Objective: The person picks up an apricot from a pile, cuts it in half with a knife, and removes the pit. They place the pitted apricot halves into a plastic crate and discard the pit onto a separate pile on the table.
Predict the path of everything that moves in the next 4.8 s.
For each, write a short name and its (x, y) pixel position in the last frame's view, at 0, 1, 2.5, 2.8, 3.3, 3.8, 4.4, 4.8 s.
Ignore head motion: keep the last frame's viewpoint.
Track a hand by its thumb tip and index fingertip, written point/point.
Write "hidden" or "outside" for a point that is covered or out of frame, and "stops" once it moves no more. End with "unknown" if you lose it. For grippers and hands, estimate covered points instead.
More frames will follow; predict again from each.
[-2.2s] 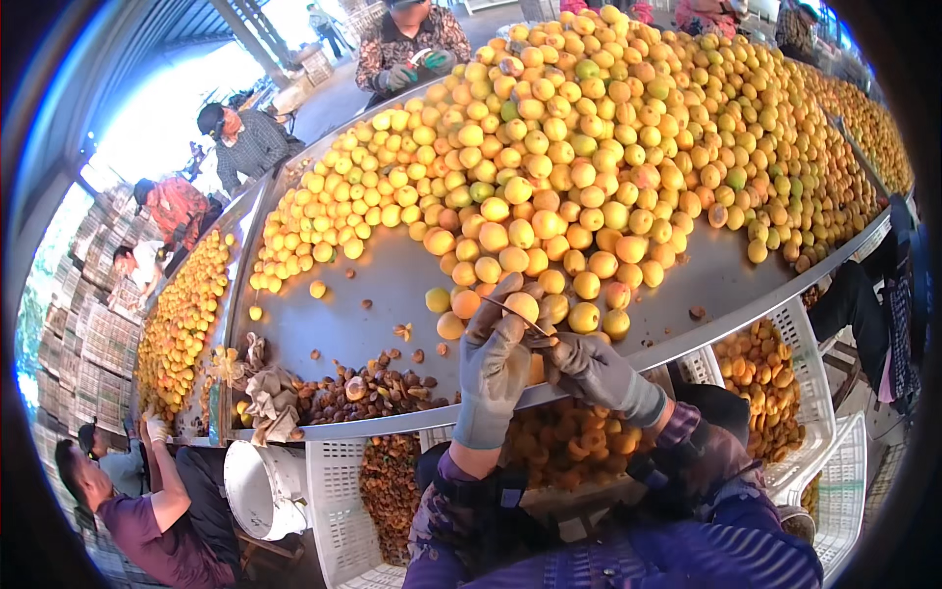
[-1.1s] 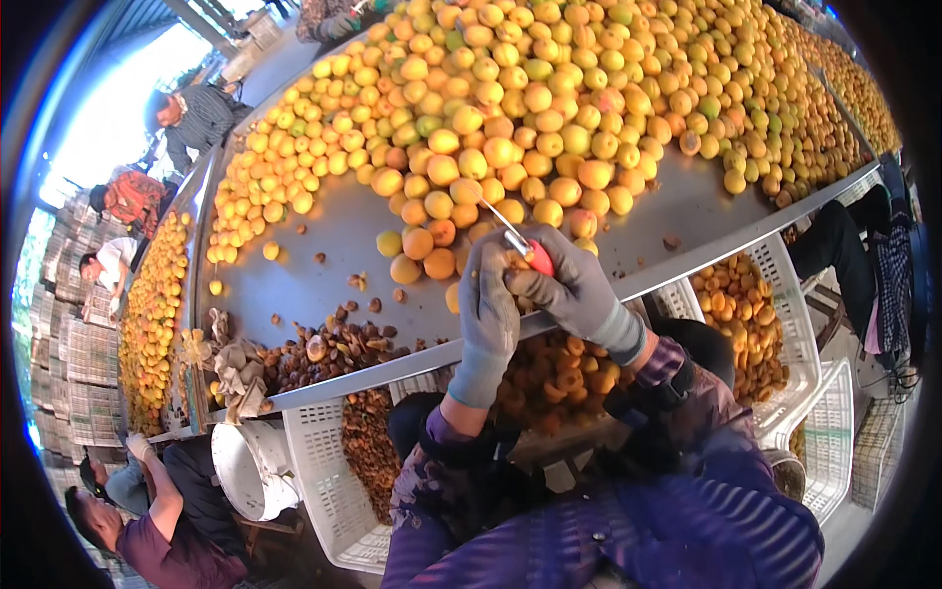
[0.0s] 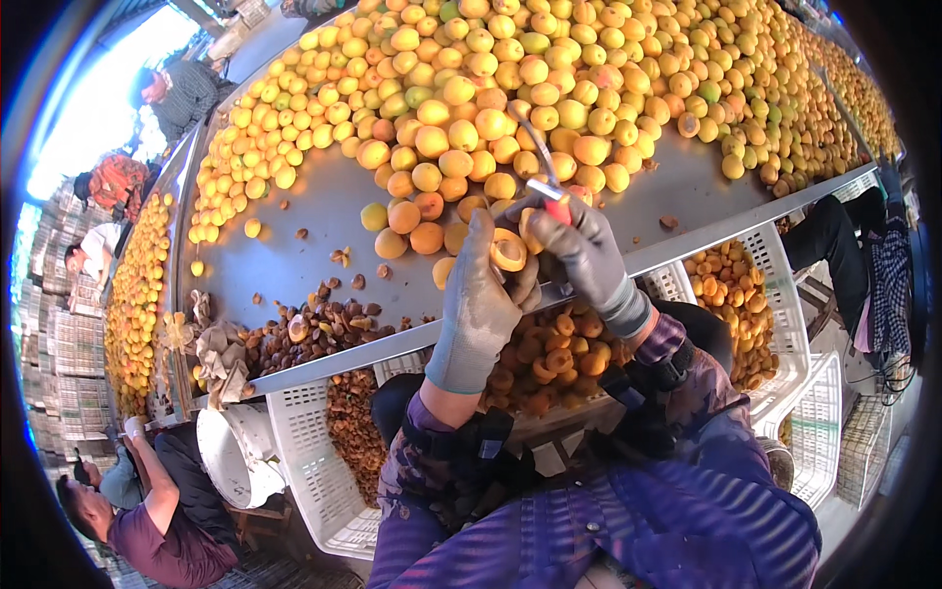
red-handled curved knife: (551, 194) (633, 144) (615, 164) (659, 151) (626, 160) (609, 160) (622, 170) (640, 159)
apricot: (508, 250) (514, 260) (531, 258) (535, 267) (544, 274) (547, 274) (550, 263) (507, 246)
left hand: (474, 216)/(522, 231) (482, 222)/(528, 224) (499, 208)/(529, 211) (495, 213)/(528, 229) (500, 221)/(534, 239) (514, 225)/(536, 210) (572, 267)/(534, 195) (511, 241)/(522, 208)
right hand: (526, 224)/(513, 216) (616, 148)/(591, 179) (614, 152)/(583, 180) (640, 150)/(601, 174) (602, 169)/(570, 193) (619, 150)/(581, 181) (625, 154)/(592, 180) (657, 134)/(627, 159)

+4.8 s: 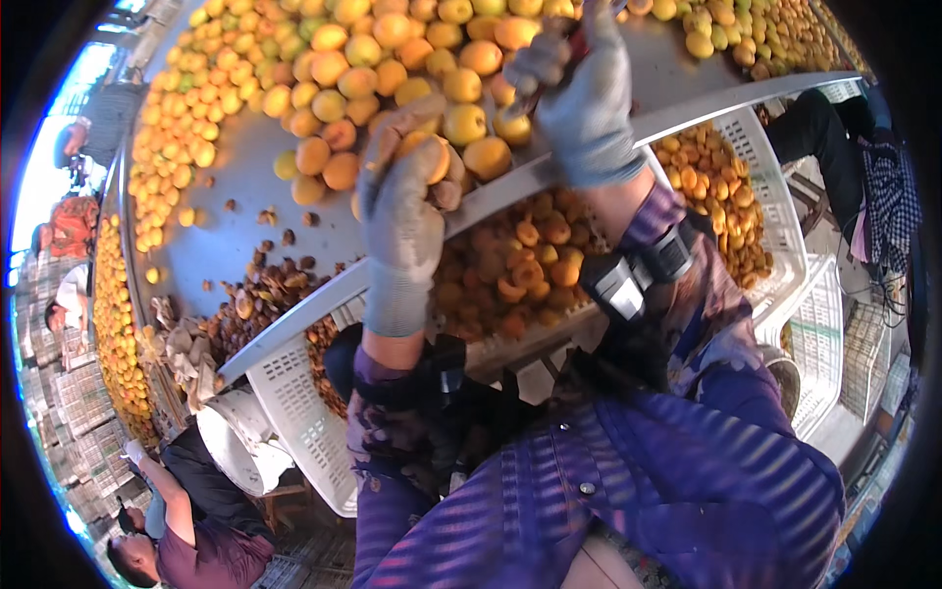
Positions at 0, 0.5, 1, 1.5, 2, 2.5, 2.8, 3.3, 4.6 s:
red-handled curved knife: (580, 32) (729, 91) (765, 201) (759, 206) (757, 202) (757, 198) (755, 199) (753, 175) (443, 103)
left hand: (427, 151)/(436, 110) (504, 288)/(503, 269) (527, 289)/(525, 252) (525, 278)/(534, 249) (538, 250)/(530, 221) (585, 299)/(595, 264) (584, 306)/(595, 279) (534, 300)/(534, 274) (310, 152)/(342, 107)
right hand: (598, 3)/(562, 33) (745, 61)/(721, 77) (774, 192)/(750, 196) (771, 192)/(745, 193) (770, 192)/(748, 192) (771, 190)/(745, 188) (768, 189)/(743, 189) (753, 179)/(725, 183) (464, 97)/(431, 126)

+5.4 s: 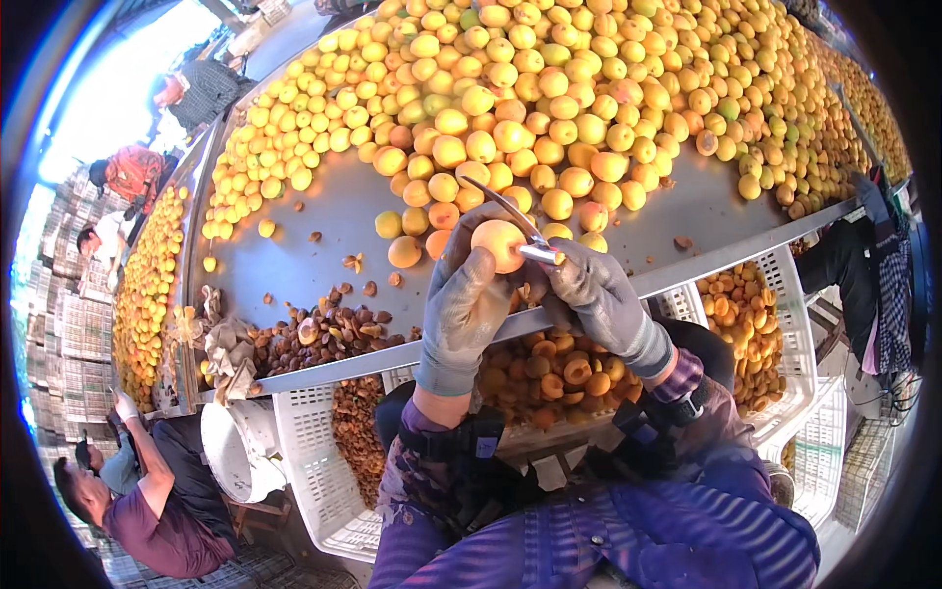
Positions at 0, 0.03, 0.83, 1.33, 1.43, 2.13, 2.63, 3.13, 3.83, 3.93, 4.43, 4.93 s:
red-handled curved knife: (542, 255) (541, 255) (515, 244) (527, 226) (510, 249) (506, 257) (508, 259) (515, 259) (509, 264) (512, 265) (506, 267) (551, 223)
apricot: (499, 246) (499, 246) (479, 243) (448, 232) (449, 233) (467, 232) (469, 235) (471, 236) (471, 237) (475, 238) (456, 237) (464, 234)
left hand: (477, 253)/(506, 213) (477, 253)/(508, 213) (463, 245)/(482, 218) (423, 235)/(445, 197) (429, 241)/(451, 197) (442, 240)/(469, 197) (473, 245)/(461, 204) (481, 247)/(467, 200) (465, 251)/(461, 200) (455, 248)/(465, 203) (447, 242)/(454, 197) (470, 244)/(465, 202)
right hand: (558, 262)/(543, 292) (559, 261)/(544, 293) (520, 258)/(499, 273) (532, 236)/(529, 244) (524, 258)/(512, 274) (507, 276)/(491, 264) (505, 279)/(503, 278) (510, 280)/(511, 278) (512, 282)/(503, 281) (514, 281)/(508, 279) (510, 284)/(505, 293) (550, 245)/(526, 252)

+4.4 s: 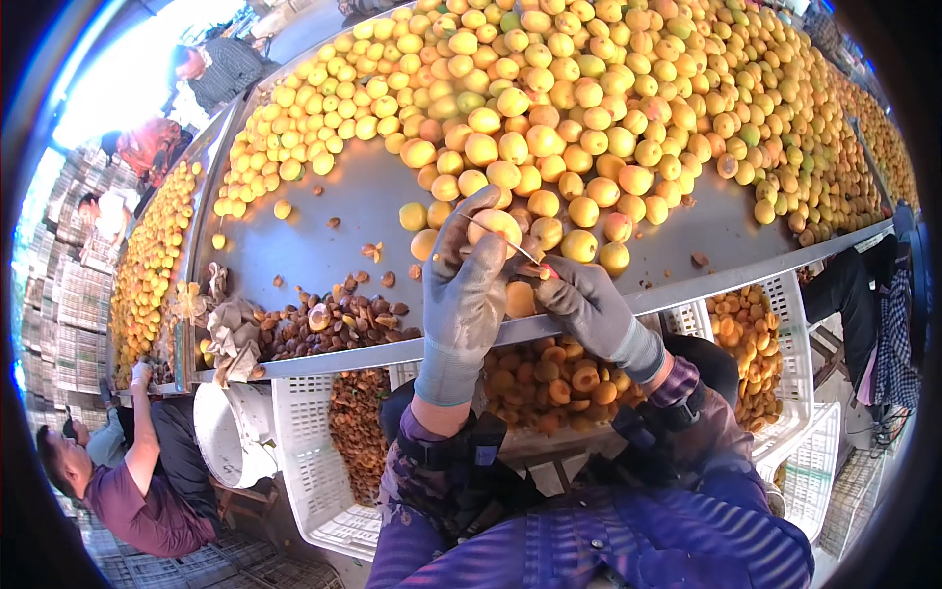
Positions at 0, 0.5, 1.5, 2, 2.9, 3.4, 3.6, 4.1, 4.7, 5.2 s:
red-handled curved knife: (539, 268) (588, 228) (571, 249) (620, 239) (691, 189) (663, 192) (676, 196) (680, 196) (672, 195) (548, 264)
apricot: (495, 233) (501, 231) (551, 265) (538, 257) (585, 276) (580, 281) (572, 278) (564, 306) hidden hidden
apricot: (468, 241) (468, 241) (468, 241) (468, 241) (468, 241) (468, 241) (468, 241) (468, 241) (468, 239) (492, 232)
left hand: (487, 237)/(495, 193) (508, 241)/(503, 199) (503, 238)/(535, 238) (530, 250)/(545, 225) (601, 308)/(596, 243) (596, 302)/(583, 233) (558, 262)/(574, 238) (574, 303)/(587, 285) (472, 244)/(468, 215) (464, 230)/(493, 206)
right hand: (543, 284)/(533, 294) (587, 249)/(559, 255) (547, 273)/(557, 257) (614, 264)/(601, 281) (681, 193)/(641, 218) (669, 185)/(636, 210) (683, 187)/(649, 208) (686, 188)/(652, 211) (672, 192)/(641, 214) (552, 275)/(546, 301)

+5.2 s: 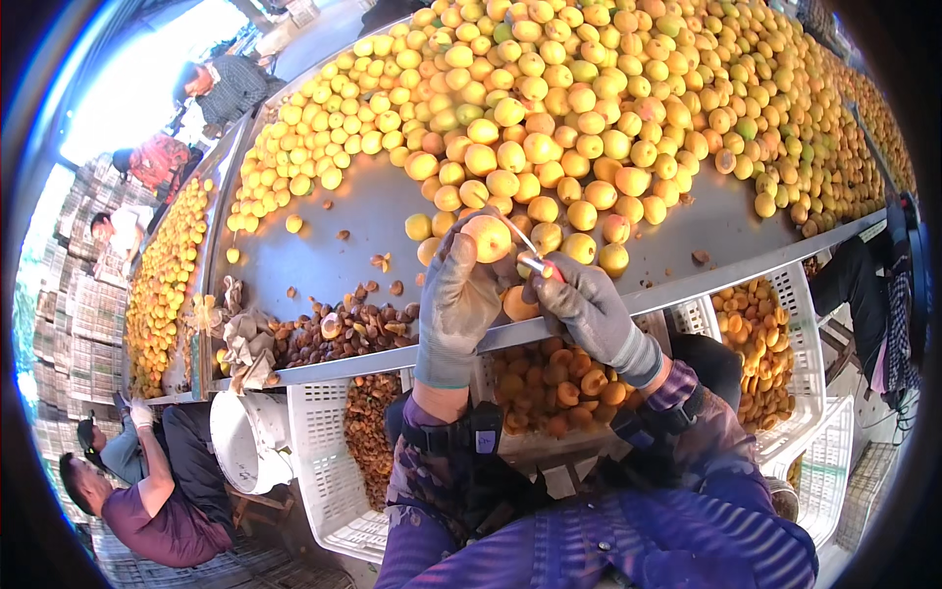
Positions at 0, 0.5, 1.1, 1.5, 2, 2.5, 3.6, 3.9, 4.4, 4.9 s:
red-handled curved knife: (540, 267) (531, 275) (532, 267) (533, 272) (535, 272) (539, 272) (568, 240) (561, 253) (575, 269) (700, 197)
apricot: (486, 239) (495, 243) (501, 236) (503, 242) (504, 240) (503, 239) (542, 262) (538, 277) (524, 265) (581, 283)
left hand: (458, 237)/(487, 213) (468, 239)/(496, 219) (490, 243)/(509, 211) (489, 249)/(503, 211) (513, 259)/(497, 208) (515, 258)/(493, 205) (530, 258)/(544, 242) (506, 248)/(527, 247) (506, 252)/(530, 235) (595, 306)/(595, 248)
right hand: (543, 277)/(540, 302) (533, 292)/(531, 305) (531, 284)/(530, 284) (531, 288)/(530, 289) (533, 288)/(536, 292) (534, 288)/(539, 288) (551, 262)/(548, 251) (546, 272)/(548, 258) (591, 284)/(572, 281) (683, 201)/(646, 229)

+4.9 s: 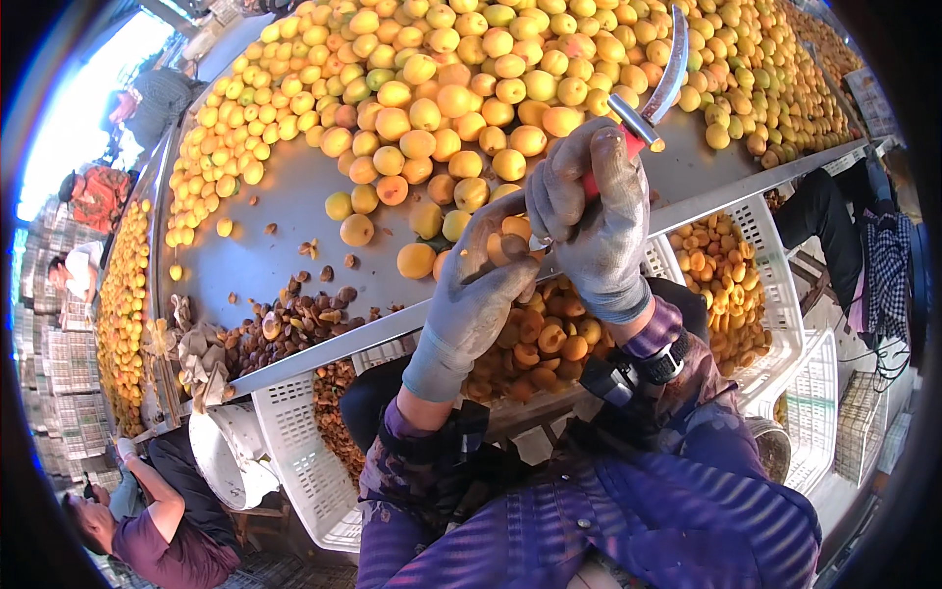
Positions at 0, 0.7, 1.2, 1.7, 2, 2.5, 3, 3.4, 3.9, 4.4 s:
red-handled curved knife: (636, 125) (601, 123) (597, 132) (607, 134) (578, 138) (483, 225) (510, 250) (505, 199) (461, 234) (451, 216)
apricot: (511, 240) (514, 238) (500, 243) (512, 264) hidden hidden hidden hidden hidden hidden
apricot: (356, 230) (356, 230) (356, 230) (356, 230) (359, 229) (370, 214) (371, 218) (408, 224) (417, 230) (413, 220)
left hand: (529, 265)/(524, 199) (530, 264)/(510, 193) (493, 230)/(500, 203) (484, 241)/(480, 219) (372, 233)/(357, 209) (356, 217)/(364, 189) (391, 234)/(374, 172) (450, 236)/(416, 185) (448, 251)/(431, 193) (440, 238)/(422, 189)
right hand: (614, 132)/(574, 170) (603, 120)/(566, 159) (608, 119)/(579, 149) (612, 123)/(583, 153) (570, 137)/(549, 172) (496, 264)/(509, 222) (517, 312)/(522, 278) (520, 218)/(499, 231) (483, 244)/(476, 271) (458, 243)/(454, 255)

